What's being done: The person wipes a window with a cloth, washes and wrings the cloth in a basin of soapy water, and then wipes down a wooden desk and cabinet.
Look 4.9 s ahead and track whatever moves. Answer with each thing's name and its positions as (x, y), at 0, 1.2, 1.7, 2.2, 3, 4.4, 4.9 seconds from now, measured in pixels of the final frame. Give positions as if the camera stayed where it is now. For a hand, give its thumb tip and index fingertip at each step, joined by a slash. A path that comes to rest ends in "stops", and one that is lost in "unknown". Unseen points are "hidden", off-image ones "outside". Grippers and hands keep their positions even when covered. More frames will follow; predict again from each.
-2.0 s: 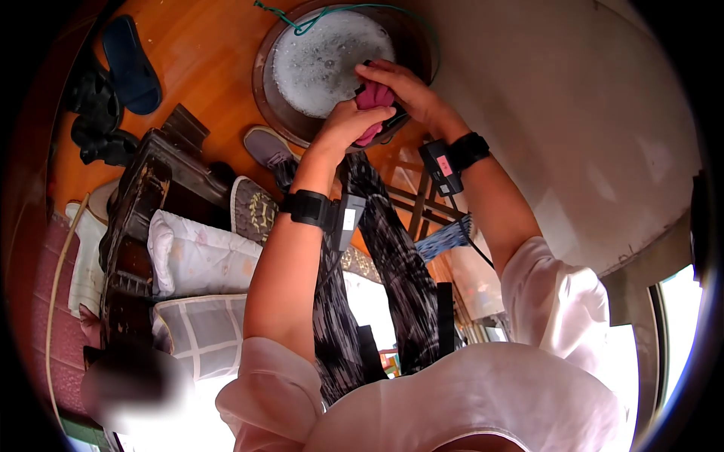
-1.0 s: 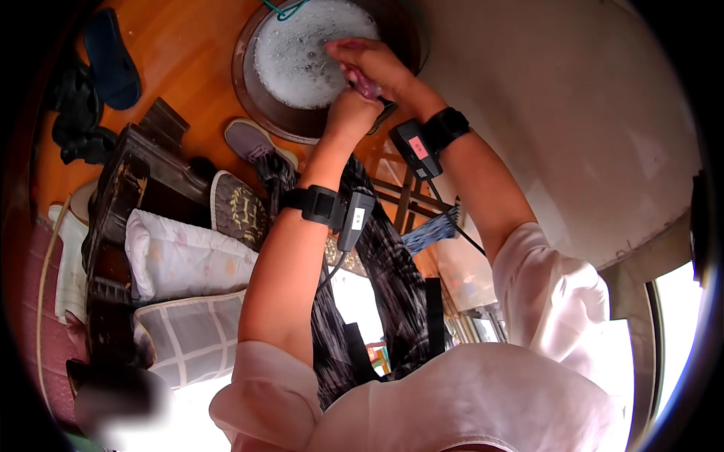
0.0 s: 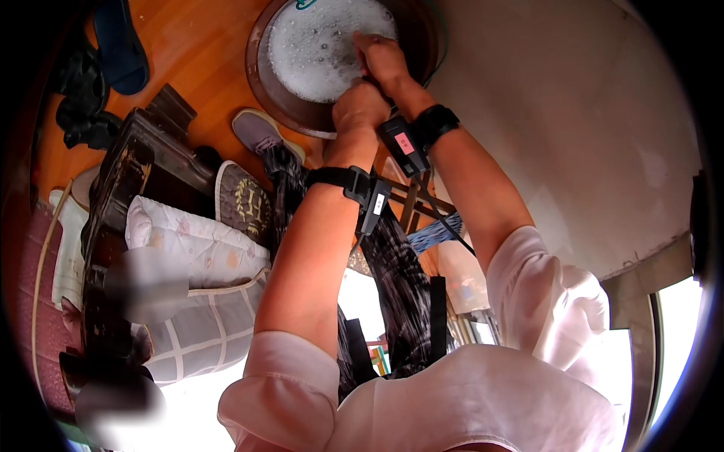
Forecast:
pink cloth with black trim: (368, 77) (533, 449) outside hidden hidden hidden hidden
left hand: (382, 99)/(364, 91) (541, 439)/(543, 404) unknown
right hand: (355, 33)/(358, 54) outside outside unknown

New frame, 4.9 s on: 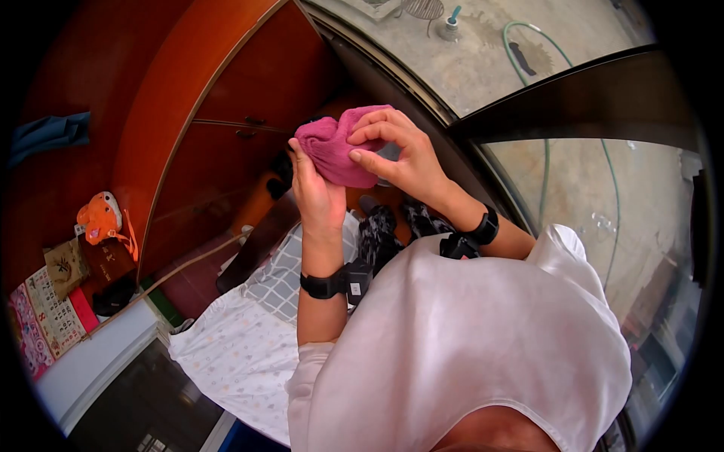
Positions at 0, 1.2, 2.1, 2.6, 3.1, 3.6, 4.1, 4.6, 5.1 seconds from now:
pink cloth with black trim: (342, 147) (339, 157) (256, 259) (241, 287) (204, 279) (146, 189) (143, 65) (156, 105) (152, 69)
left hand: (284, 144)/(313, 123) (286, 153)/(312, 134) (229, 291)/(230, 285) (228, 312)/(225, 310) (204, 311)/(202, 303) (154, 204)/(139, 201) (145, 175)/(139, 169) (155, 139)/(140, 140) (165, 143)/(144, 138)
right hand: (358, 158)/(361, 141) (396, 112)/(374, 125) (276, 223)/(279, 218) (269, 269)/(270, 254) (184, 245)/(193, 246) (149, 165)/(150, 179) (142, 60)/(146, 47) (162, 107)/(153, 102) (146, 83)/(148, 66)

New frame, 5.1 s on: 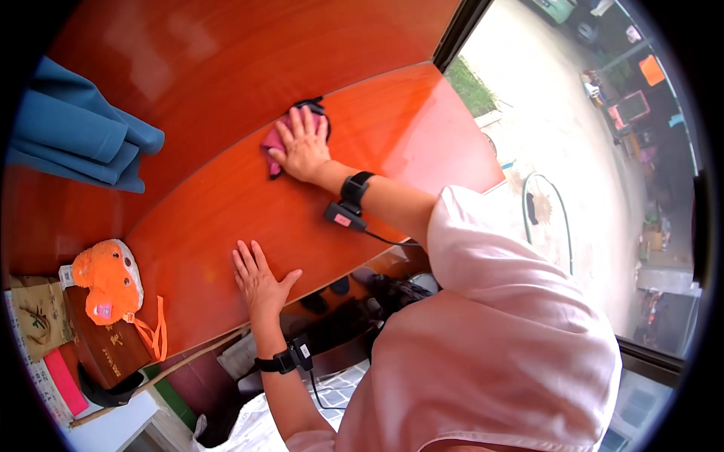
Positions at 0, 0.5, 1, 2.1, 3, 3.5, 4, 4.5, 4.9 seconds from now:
pink cloth with black trim: (294, 136) (444, 203) (416, 79) (402, 201) (478, 226) (473, 215) (487, 146) (453, 110) (311, 221)
right hand: (278, 151)/(285, 122) (433, 211)/(436, 182) (404, 84)/(413, 67) (405, 213)/(401, 186) (481, 216)/(475, 211) (477, 205)/(475, 207) (489, 152)/(490, 139) (448, 114)/(446, 99) (327, 224)/(307, 220)

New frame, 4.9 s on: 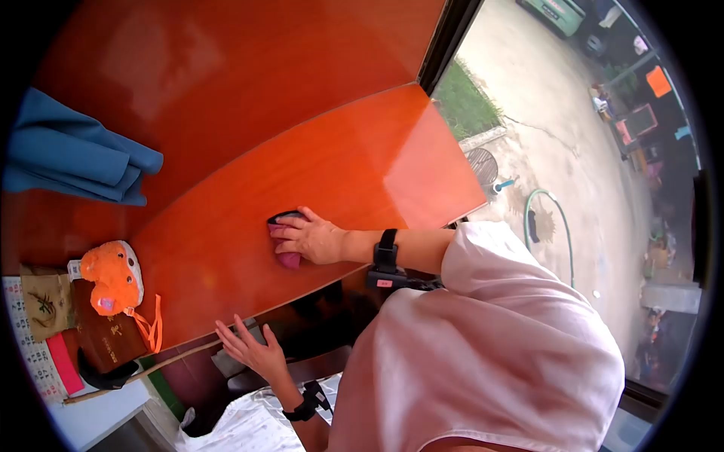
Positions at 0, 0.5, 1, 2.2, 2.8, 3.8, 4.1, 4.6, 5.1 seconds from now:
pink cloth with black trim: (287, 238) (233, 227) (281, 183) (451, 166) (276, 199) (182, 232) (203, 309) (196, 334) (178, 340)
right hand: (302, 242)/(284, 237) (249, 241)/(231, 228) (282, 203)/(272, 182) (443, 181)/(443, 162) (288, 218)/(273, 200) (191, 250)/(177, 237) (213, 306)/(197, 308) (207, 336)/(197, 338) (188, 343)/(182, 344)

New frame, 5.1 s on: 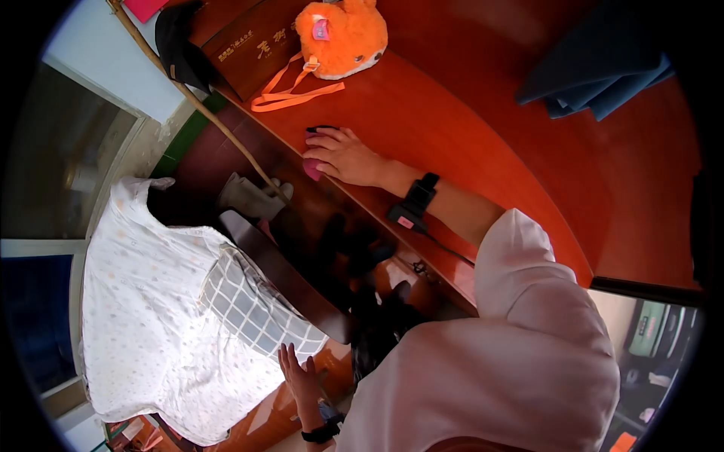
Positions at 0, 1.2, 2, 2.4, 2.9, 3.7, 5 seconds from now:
pink cloth with black trim: (318, 153) (468, 215) (416, 105) (425, 94) (411, 70) (545, 246) (668, 310)
left hand: (311, 359)/(292, 344) (324, 321)/(313, 300) (440, 134)/(432, 110) (448, 124)/(439, 101) (437, 89)/(424, 71) (542, 234)/(548, 221) (586, 287)/(591, 253)
right hand: (323, 169)/(312, 158) (468, 231)/(460, 214) (530, 314)/(540, 298) (538, 324)/(547, 312) (544, 345)/(550, 336) (575, 295)/(568, 281) (669, 310)/(675, 296)

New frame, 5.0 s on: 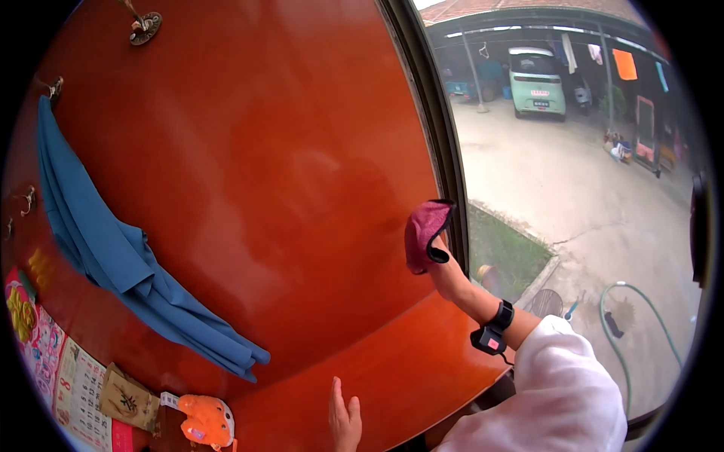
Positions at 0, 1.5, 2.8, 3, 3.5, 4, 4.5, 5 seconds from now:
pink cloth with black trim: (428, 235) outside (309, 2) (312, 6) outside (285, 36) outside (177, 11)
left hand: (356, 398)/(339, 381) (217, 235)/(192, 179) unknown
right hand: (421, 241)/(414, 222) (263, 6)/outside unknown

